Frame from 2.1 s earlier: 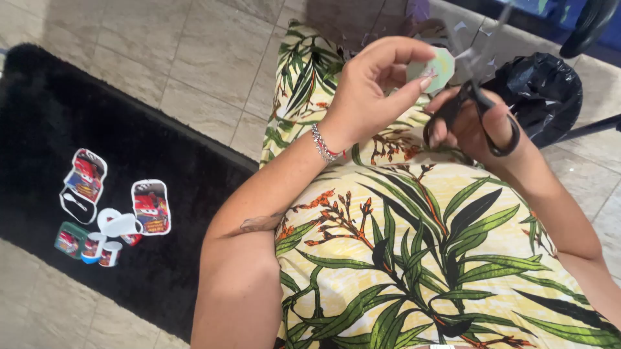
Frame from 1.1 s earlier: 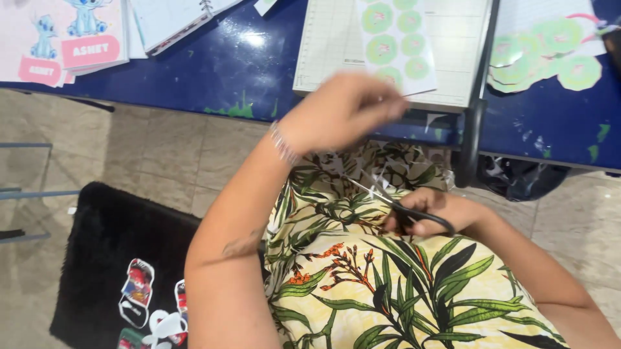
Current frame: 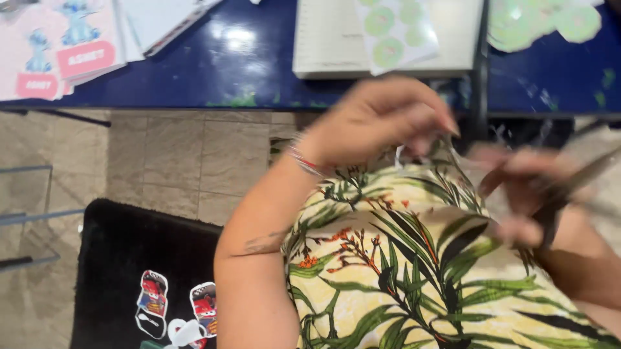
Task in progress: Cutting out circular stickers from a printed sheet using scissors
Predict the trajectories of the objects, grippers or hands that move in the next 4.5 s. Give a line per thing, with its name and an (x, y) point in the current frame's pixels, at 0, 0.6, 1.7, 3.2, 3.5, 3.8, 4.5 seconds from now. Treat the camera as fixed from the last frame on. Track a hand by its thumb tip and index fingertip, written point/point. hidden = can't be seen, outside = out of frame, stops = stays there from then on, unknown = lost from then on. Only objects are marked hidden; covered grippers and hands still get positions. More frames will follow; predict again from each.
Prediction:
black-handled scissors: (555, 199) (523, 155) (499, 106) (383, 188) (383, 186) (387, 186) (389, 185)
sheet of green circular stickers: (396, 29) hidden (377, 171) (350, 121) (351, 124) (362, 126) (368, 130)
left hand: (431, 119)/(448, 128) (419, 61)/(406, 17) (346, 215)/(335, 210) (321, 169)/(283, 145) (321, 167)/(282, 146) (331, 168)/(296, 146) (334, 164)/(301, 143)
right hand: (497, 225)/(520, 165) (528, 157)/(519, 140) (458, 152)/(469, 112) (385, 229)/(372, 200) (385, 226)/(373, 200) (387, 225)/(375, 200) (388, 223)/(379, 203)

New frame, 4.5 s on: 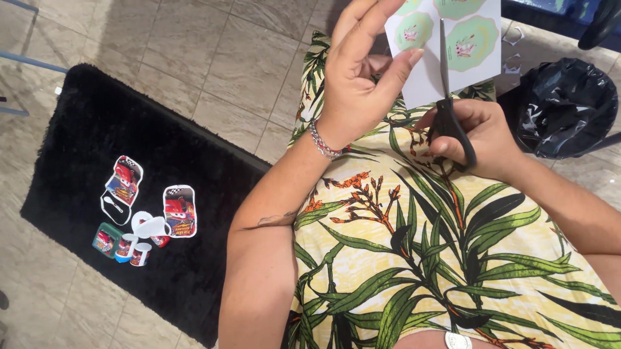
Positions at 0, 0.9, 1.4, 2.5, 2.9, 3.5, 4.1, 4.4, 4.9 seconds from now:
black-handled scissors: (447, 107) (455, 99) (458, 99) (463, 114) (467, 108) (470, 87) (476, 94) (474, 93) (468, 95)
sheet of green circular stickers: (446, 41) (458, 41) (463, 44) (459, 43) (443, 39) (474, 40) (475, 51) (474, 50) (467, 55)
left hand: (413, 48)/outside (428, 71)/(417, 7) (433, 77)/(425, 14) (435, 68)/(417, 7) (424, 67)/(402, 0) (444, 93)/(437, 29) (435, 80)/(436, 50) (433, 80)/(437, 51) (439, 60)/(439, 26)
right hand: (432, 145)/(422, 128) (438, 137)/(436, 123) (440, 135)/(439, 70) (446, 134)/(439, 92) (464, 155)/(439, 136) (439, 122)/(441, 107) (439, 128)/(447, 111) (444, 117)/(447, 111) (439, 124)/(441, 114)

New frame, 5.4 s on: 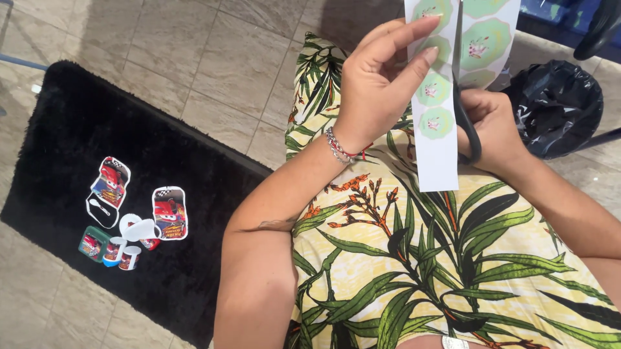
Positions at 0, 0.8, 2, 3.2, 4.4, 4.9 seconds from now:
black-handled scissors: (457, 95) (464, 93) (472, 80) outside (503, 109) (507, 116)
sheet of green circular stickers: (460, 68) (464, 67) (468, 73) outside (506, 35) (503, 51)
left hand: (433, 53)/(433, 21) (438, 61)/(435, 28) (448, 76)/(451, 43) outside (450, 98)/(488, 33) (460, 109)/(491, 40)
right hand: (429, 123)/(434, 122) (427, 126)/(439, 119) (440, 105)/(463, 118) outside (513, 159)/(488, 126) (513, 165)/(496, 136)

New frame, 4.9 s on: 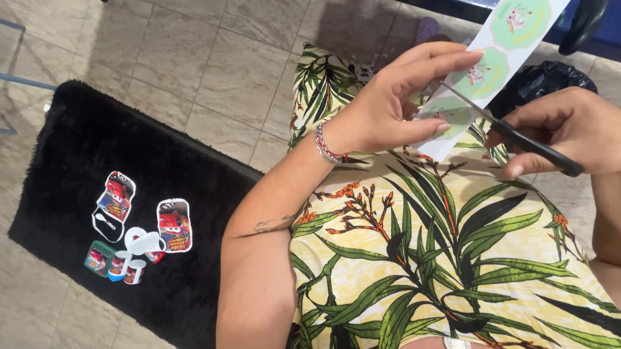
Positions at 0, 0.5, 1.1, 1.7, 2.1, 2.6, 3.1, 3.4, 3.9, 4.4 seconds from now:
black-handled scissors: (501, 127) (503, 125) (503, 128) (551, 98) (502, 118) (477, 115) (476, 111) (478, 113) stops
sheet of green circular stickers: (488, 68) (489, 66) (492, 69) outside hidden hidden hidden hidden hidden hidden
green sticker on white paper square: (443, 124) (444, 122) (440, 127) (451, 45) (439, 27) (448, 97) (451, 94) (452, 95) stops
left hand: (450, 123)/(475, 59) (453, 122)/(475, 56) (442, 128)/(475, 63) (457, 36)/outside (444, 33)/outside (455, 100)/(458, 89) (456, 97)/(460, 86) (458, 98)/(459, 87) (464, 97)/(465, 90) (462, 96)/(464, 86)
right hand: (509, 175)/(491, 146) (508, 171)/(492, 144) (508, 173)/(495, 146) (534, 146)/(526, 116) (482, 147)/(474, 126) (468, 161)/(460, 136) (462, 152)/(461, 138) (468, 151)/(463, 141) (466, 149)/(465, 141) (463, 155)/(466, 141)

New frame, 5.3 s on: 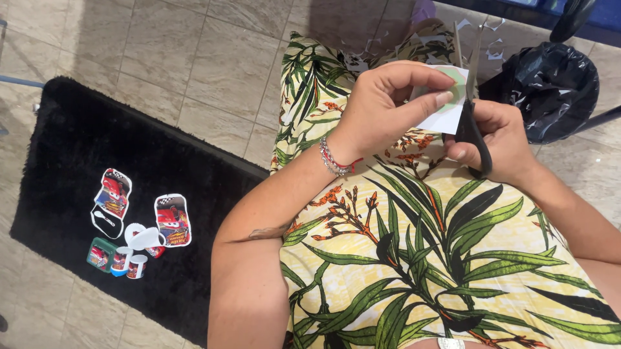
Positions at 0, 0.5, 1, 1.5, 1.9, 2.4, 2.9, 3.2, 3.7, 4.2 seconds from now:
left hand: (447, 97)/(450, 87) (451, 95)/(453, 85) (449, 93)/(450, 83) (443, 86)/(447, 76) (444, 93)/(450, 81) (441, 88)/(441, 81) (441, 97)/(446, 85) (443, 97)/(447, 86) (444, 94)/(446, 85) (439, 87)/(437, 78)

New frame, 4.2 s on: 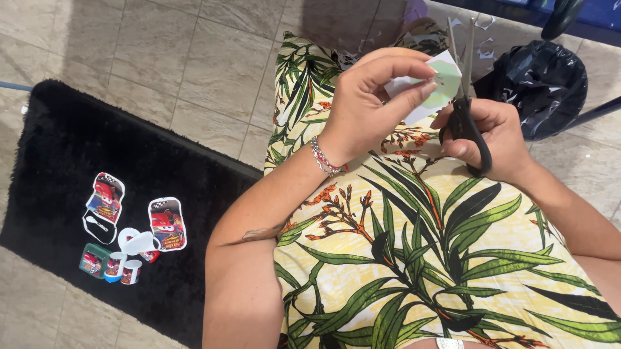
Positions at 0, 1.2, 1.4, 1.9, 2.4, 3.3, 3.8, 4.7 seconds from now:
black-handled scissors: (462, 106) (461, 102) (461, 102) (467, 101) (471, 99) stops
green sticker on white paper square: (430, 86) (433, 83) (434, 82) (439, 85) (443, 83) (449, 79) (447, 65) (439, 77)
left hand: (432, 85)/(430, 76) (432, 95)/(435, 77) (431, 93)/(434, 78) (437, 97)/(442, 81) (441, 95)/(444, 82) (443, 87)/(449, 70) (448, 77)/(450, 55) (440, 87)/(444, 68)
right hand: (448, 147)/(440, 126) (444, 144)/(439, 121) (446, 145)/(440, 123) (454, 144)/(440, 119) (457, 142)/(443, 118) stops

